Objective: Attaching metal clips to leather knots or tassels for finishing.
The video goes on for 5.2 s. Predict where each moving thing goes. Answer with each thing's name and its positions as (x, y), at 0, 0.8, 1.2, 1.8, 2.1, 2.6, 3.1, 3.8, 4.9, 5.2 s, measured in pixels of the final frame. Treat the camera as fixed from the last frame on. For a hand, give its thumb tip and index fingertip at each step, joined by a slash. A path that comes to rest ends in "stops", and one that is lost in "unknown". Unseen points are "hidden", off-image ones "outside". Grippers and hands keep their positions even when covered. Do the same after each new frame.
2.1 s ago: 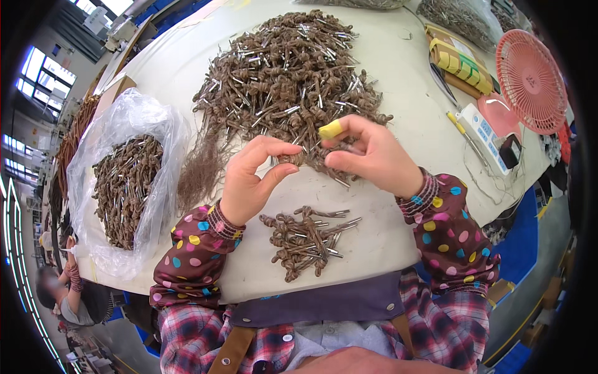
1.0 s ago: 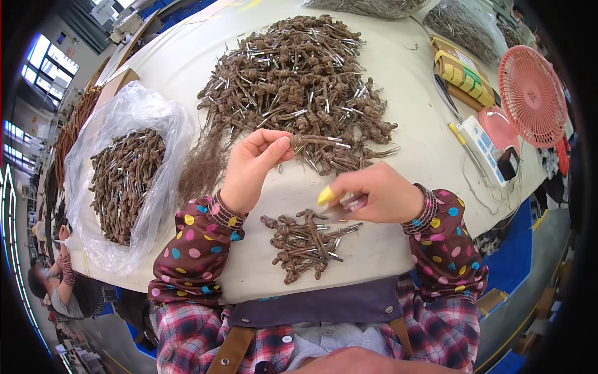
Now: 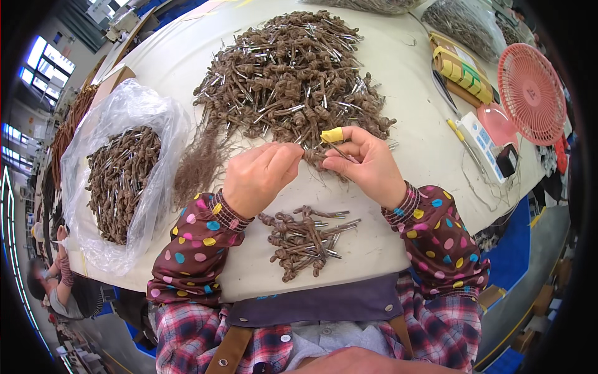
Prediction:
small metal thread snips: (344, 154) (316, 152) (337, 144) (342, 143) (337, 143) (337, 149) (318, 152) (318, 153) (344, 155) (333, 174)
brown knotted cord with metal tips: (316, 152) (310, 157) (309, 155) (321, 156) (318, 159) (306, 157) (300, 157) (305, 163) (313, 168) (313, 196)
left hand: (289, 156)/(296, 151) (296, 157)/(294, 150) (294, 151)/(291, 146) (295, 158)/(306, 139) (291, 158)/(305, 149) (289, 149)/(284, 144) (293, 151)/(288, 147) (295, 157)/(294, 153) (267, 142)/(269, 129) (297, 195)/(312, 184)
right hand: (324, 163)/(325, 138) (319, 161)/(336, 154) (326, 159)/(337, 137) (326, 155)/(328, 157) (321, 157)/(324, 164) (316, 160)/(320, 160) (312, 162)/(331, 147) (316, 163)/(330, 144) (328, 164)/(338, 156) (331, 189)/(335, 176)

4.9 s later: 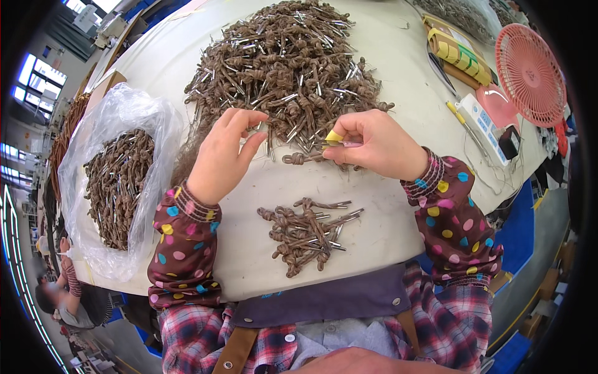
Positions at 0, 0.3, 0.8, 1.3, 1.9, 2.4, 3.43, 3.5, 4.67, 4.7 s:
small metal thread snips: (342, 143) (332, 163) (337, 148) (322, 131) (331, 157) (329, 160) (330, 121) (332, 115) hidden hidden
brown knotted cord with metal tips: (310, 158) (313, 187) (308, 175) (297, 168) (294, 159) (296, 161) (301, 161) stops
left hand: (262, 134)/(263, 121) (296, 187)/(311, 175) (298, 169)/(302, 166) (295, 159)/(299, 158) (288, 154)/(286, 148) (293, 159)/(292, 153) (283, 150)/(287, 150) (287, 150)/(291, 149) (296, 156)/(300, 156) (296, 155)/(299, 154)
right hand: (326, 153)/(336, 144) (331, 179)/(334, 165) (327, 162)/(334, 155) (308, 142)/(312, 115) (313, 161)/(330, 155) (313, 167)/(331, 159) (318, 137)/(318, 148) (320, 135)/(320, 144) (324, 125)/(319, 125) (330, 116)/(326, 116)

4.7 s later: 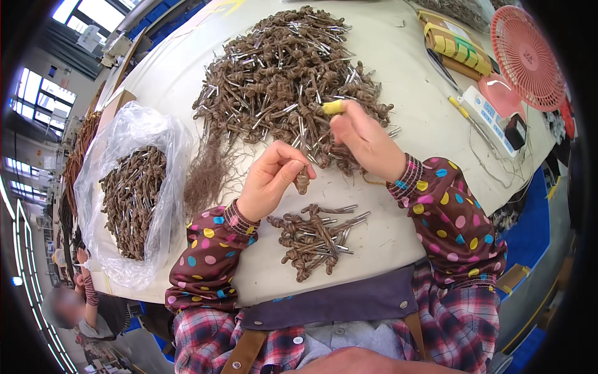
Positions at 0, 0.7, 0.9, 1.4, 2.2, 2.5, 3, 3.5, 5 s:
small metal thread snips: hidden (332, 167) (333, 167) (335, 163) (338, 173) (333, 171) (343, 159) (348, 148) (368, 131)
brown knotted cord with metal tips: (303, 170) (302, 172) (302, 173) (320, 185) (320, 189) (314, 184) hidden hidden hidden
left hand: (297, 164)/(301, 162) (300, 168)/(301, 166) (301, 168)/(302, 166) (300, 166)/(301, 163) (308, 199)/(310, 185) (292, 182)/(293, 171) (318, 282)/(338, 232) (317, 237)/(336, 223) (315, 170)/(324, 157)
right hand: (327, 124)/(324, 124) (320, 175)/(333, 164) (320, 175)/(333, 165) (321, 176)/(332, 160) (335, 177)/(328, 153) (326, 182)/(321, 158) (328, 165)/(326, 151) (332, 155)/(330, 150) (351, 136)/(352, 125)

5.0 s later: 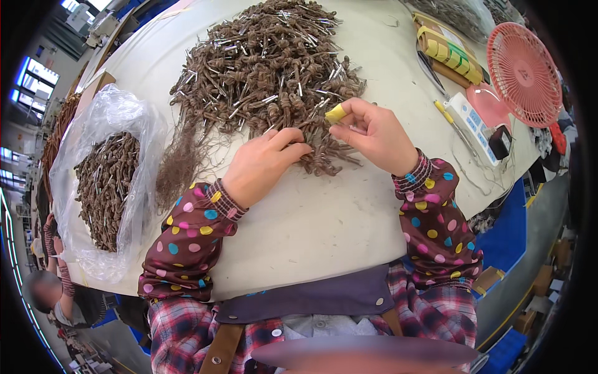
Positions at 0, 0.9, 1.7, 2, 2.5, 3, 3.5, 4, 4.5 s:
small metal thread snips: (353, 128) (357, 119) (326, 148) (325, 146) (319, 150) (290, 146) (309, 138) (317, 137) (307, 136)
brown knotted cord with metal tips: hidden (293, 143) (293, 150) (294, 149) (288, 148) (282, 155) (282, 147) (288, 142) (282, 146)
left hand: (295, 164)/(306, 150) (267, 166)/(268, 147) (275, 160)/(274, 146) (270, 155)/(273, 149) (270, 151)/(268, 144) (270, 153)/(267, 147) (263, 139)/(262, 137) (266, 150)/(270, 130) (263, 143)/(264, 136)
right hand: (335, 131)/(337, 120) (336, 118)/(336, 97) (308, 155)/(307, 144) (305, 155)/(307, 144) (299, 152)/(306, 147) (292, 154)/(312, 142) (293, 150)/(304, 124) (296, 140)/(301, 138) (291, 144)/(295, 150)

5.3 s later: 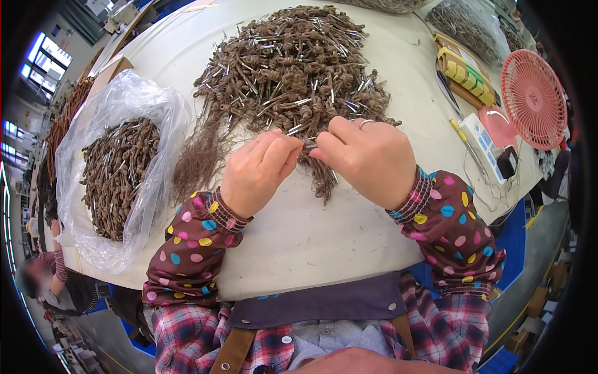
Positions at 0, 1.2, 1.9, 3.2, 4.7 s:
small metal thread snips: (314, 143) (345, 158) (350, 159) (347, 157) (330, 146)
brown knotted cord with metal tips: (307, 151) (319, 163) (316, 166) (315, 170) (307, 159)
left hand: (294, 148)/(294, 142) (304, 175)/(311, 157) (289, 138)/(292, 143) (278, 145)/(281, 146) (302, 166)/(300, 151)
right hand: (319, 154)/(336, 148) (334, 167)/(340, 149) (334, 167)/(342, 155) (332, 169)/(340, 153) (314, 158)/(316, 132)

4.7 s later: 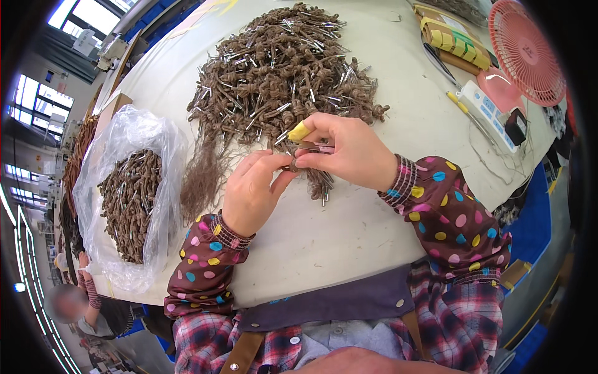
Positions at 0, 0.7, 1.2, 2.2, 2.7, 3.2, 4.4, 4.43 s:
small metal thread snips: (315, 147) (350, 124) (333, 147) (347, 155) (351, 154) (342, 154) (332, 167) (332, 167)
brown knotted cord with metal tips: (294, 164) (286, 138) (304, 156) (322, 170) stops
left hand: (292, 170)/(285, 157) (270, 147)/(271, 141) (292, 168)/(278, 147) (311, 166)/(311, 164) (305, 164)/(308, 150) unknown
right hand: (300, 161)/(299, 135) (339, 137)/(336, 116) (319, 155)/(320, 129) (336, 165)/(338, 136) (336, 164)/(341, 135) (337, 167)/(344, 133) (340, 170)/(350, 161) (340, 171)/(350, 161)

